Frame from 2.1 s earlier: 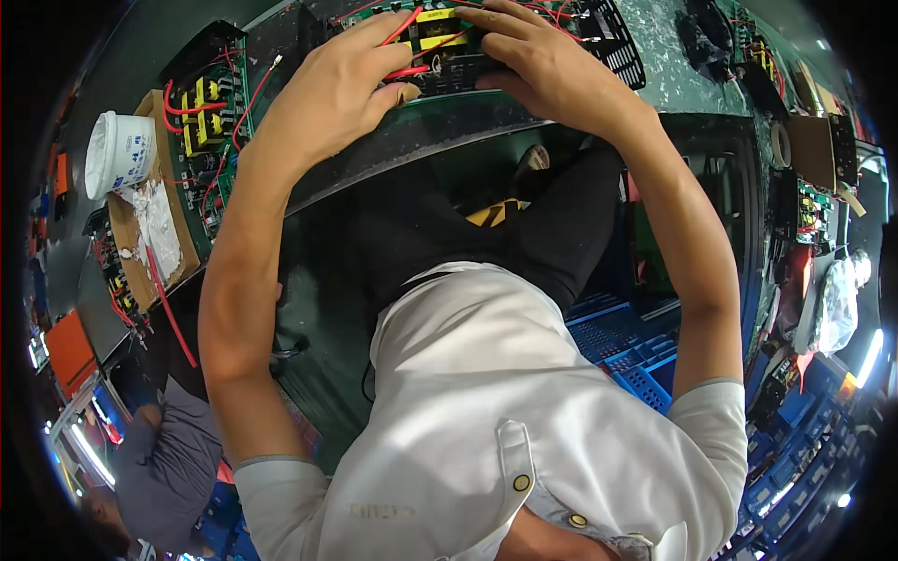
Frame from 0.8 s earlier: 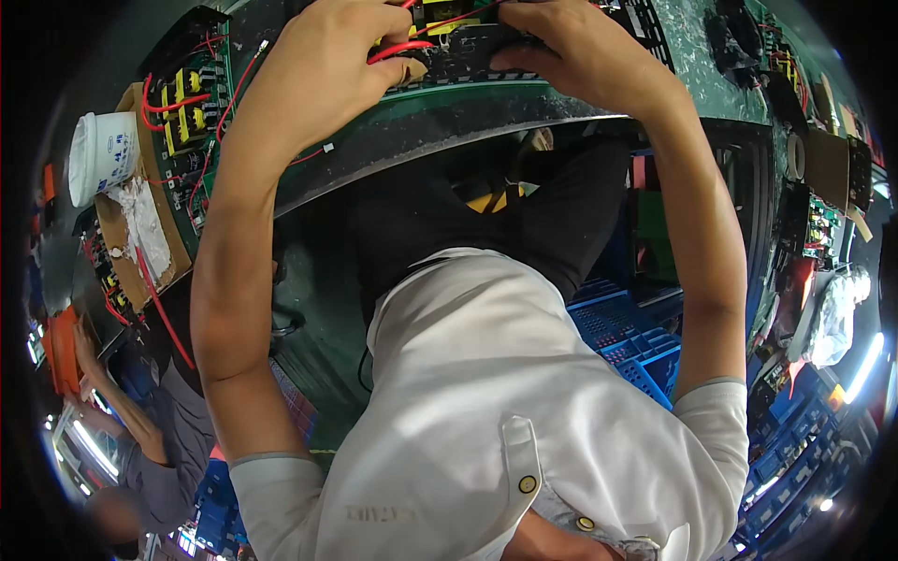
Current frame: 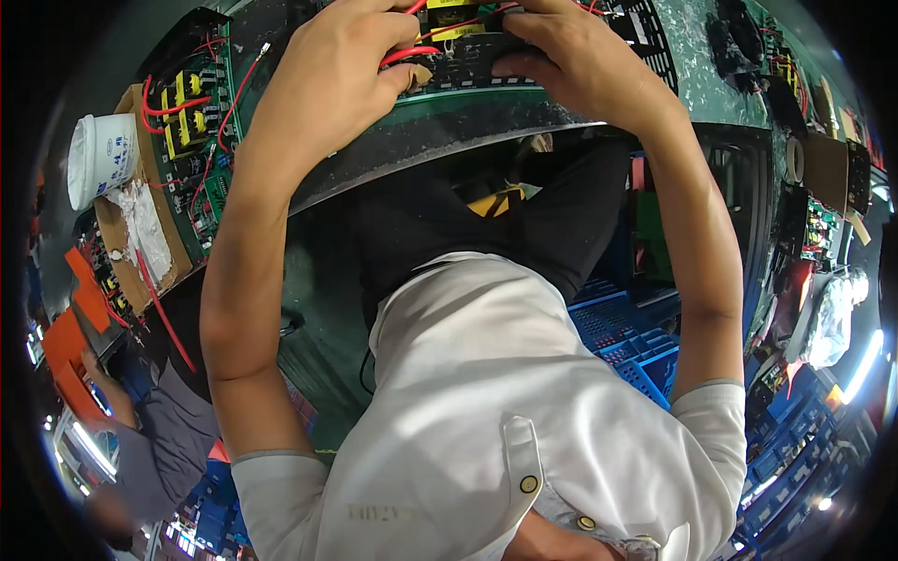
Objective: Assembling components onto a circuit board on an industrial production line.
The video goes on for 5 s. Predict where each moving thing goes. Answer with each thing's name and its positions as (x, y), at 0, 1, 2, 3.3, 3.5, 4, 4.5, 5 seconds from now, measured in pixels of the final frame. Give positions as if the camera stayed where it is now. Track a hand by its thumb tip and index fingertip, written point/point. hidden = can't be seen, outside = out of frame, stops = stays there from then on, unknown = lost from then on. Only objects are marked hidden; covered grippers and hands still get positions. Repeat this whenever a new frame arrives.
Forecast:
green circuit board with yellow transformers and loose red wires: hidden hidden hidden hidden hidden (542, 13) (516, 18) (516, 18)
left hand: (430, 70)/(416, 42) (345, 51)/outside (315, 18)/outside outside unknown
right hand: (512, 68)/(522, 46) (702, 46)/(725, 29) (659, 43)/(659, 29) (652, 33)/(648, 22) (638, 28)/(638, 18) (660, 84)/(646, 66) (700, 124)/(697, 111) (775, 136)/(776, 112)

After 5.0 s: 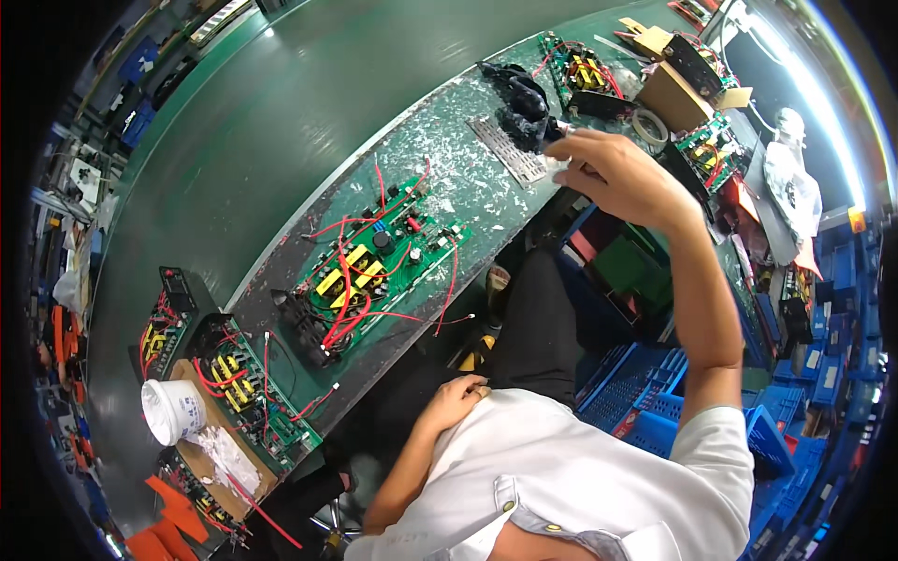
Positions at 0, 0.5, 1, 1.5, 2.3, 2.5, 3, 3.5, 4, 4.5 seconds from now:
black vented end panel: hidden hidden hidden (878, 353) (291, 104) (266, 85) (305, 74) (481, 127) (481, 150) (475, 164)
left hand: (486, 392)/(483, 379) (465, 347)/(470, 339) (449, 330)/(454, 324) (468, 354)/(471, 344) (231, 106)/(233, 101) (217, 89)/(215, 90) (250, 86)/(249, 84) (427, 136)/(437, 132) (416, 187)/(421, 160) (249, 213)/(241, 193)
right hand: (562, 177)/(554, 156) (824, 388)/(825, 385) (715, 495)/(722, 497) (877, 355)/(878, 346) (332, 294)/(306, 259) (352, 325)/(313, 334) (425, 411)/(408, 423) (462, 128)/(444, 119) (490, 142)/(454, 153) (481, 145)/(455, 156)

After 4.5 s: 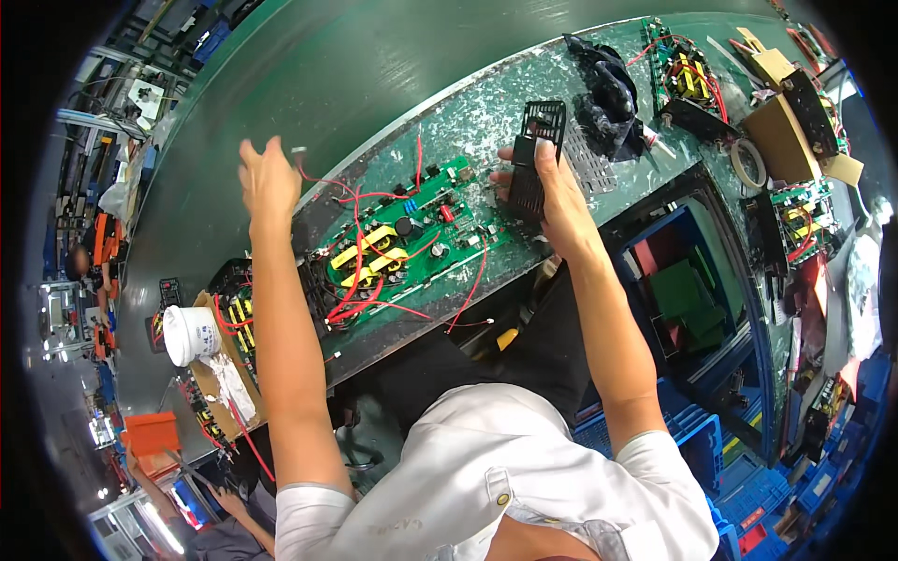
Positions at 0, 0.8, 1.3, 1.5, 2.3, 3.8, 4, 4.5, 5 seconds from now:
black vented end panel: (535, 161) (507, 146) (494, 146) (500, 137) (490, 148) (476, 152) (477, 149) (486, 153) (474, 142)
left hand: (287, 165)/(282, 143) (461, 161)/(464, 148) (461, 154)/(461, 139) (457, 159)/(460, 144) (458, 157)/(463, 140) (352, 175)/(351, 164) (359, 167)/(357, 158) (352, 147)/(362, 134) (441, 171)/(446, 157)
right hand: (545, 142)/(516, 144) (497, 138)/(484, 139) (472, 147)/(490, 112) (487, 139)/(489, 130) (474, 154)/(488, 118) (472, 163)/(480, 128) (473, 161)/(483, 128) (473, 162)/(485, 132) (465, 150)/(472, 133)

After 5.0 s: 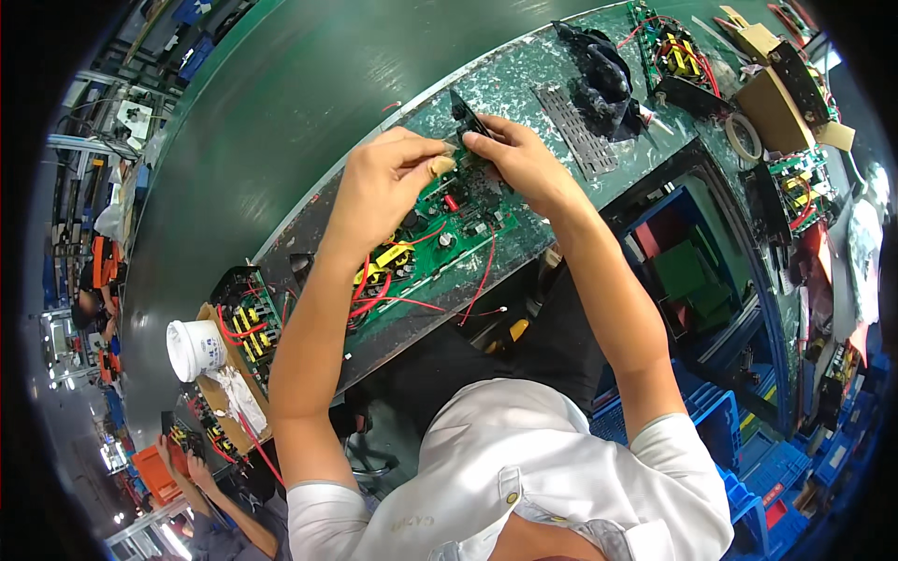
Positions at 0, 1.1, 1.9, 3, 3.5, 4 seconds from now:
black vented end panel: (471, 126) (482, 144) (482, 144) (482, 144) (482, 144) (472, 145)
left hand: (439, 160)/(443, 145) (415, 185)/(415, 156) (389, 231)/(394, 219) (518, 199)/(517, 183) (441, 142)/(440, 134) (439, 143)/(439, 132)
right hand: (461, 138)/(466, 123) (504, 175)/(516, 137) (558, 199)/(549, 191) (547, 184)/(540, 188) (480, 146)/(513, 87) (479, 174)/(470, 125)

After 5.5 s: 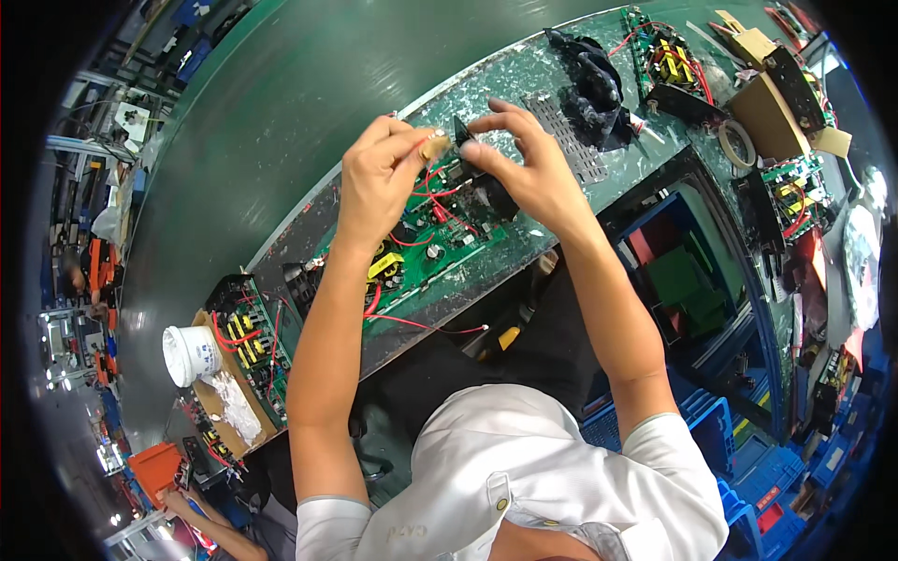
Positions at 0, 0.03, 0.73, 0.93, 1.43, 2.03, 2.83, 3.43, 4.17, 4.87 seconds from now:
black vented end panel: (478, 161) (479, 160) (467, 150) (460, 154) (459, 159) (460, 163) (480, 162) (473, 154) (459, 167) (480, 182)
left hand: (426, 147)/(431, 132) (428, 150)/(435, 135) (425, 152)/(428, 133) (427, 158)/(427, 142) (427, 156)/(426, 139) (424, 157)/(424, 144) (434, 161)/(434, 141) (429, 157)/(428, 142) (426, 159)/(427, 145) (394, 152)/(376, 115)
right hand: (467, 152)/(470, 129) (465, 142)/(472, 131) (454, 155)/(466, 118) (463, 169)/(460, 133) (459, 171)/(451, 130) (458, 175)/(450, 134) (454, 157)/(456, 148) (463, 165)/(476, 121) (464, 183)/(455, 139) (494, 313)/(493, 301)

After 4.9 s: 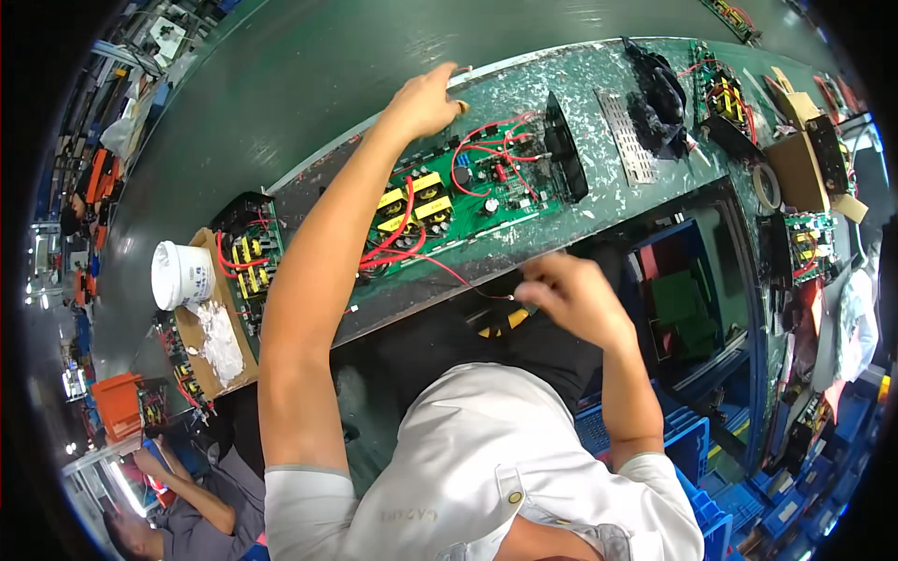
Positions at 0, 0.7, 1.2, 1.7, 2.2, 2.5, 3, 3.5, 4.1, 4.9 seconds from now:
left hand: (461, 105)/(449, 67) (376, 103)/(390, 89) (378, 104)/(394, 94) (386, 115)/(401, 103) (280, 92)/(302, 69) (362, 143)/(382, 120) (434, 186)/(449, 169) (473, 216)/(478, 201) (470, 199)/(476, 178) (470, 202)/(480, 181)
right hand: (536, 281)/(535, 269) (707, 523)/(689, 510) outside unknown

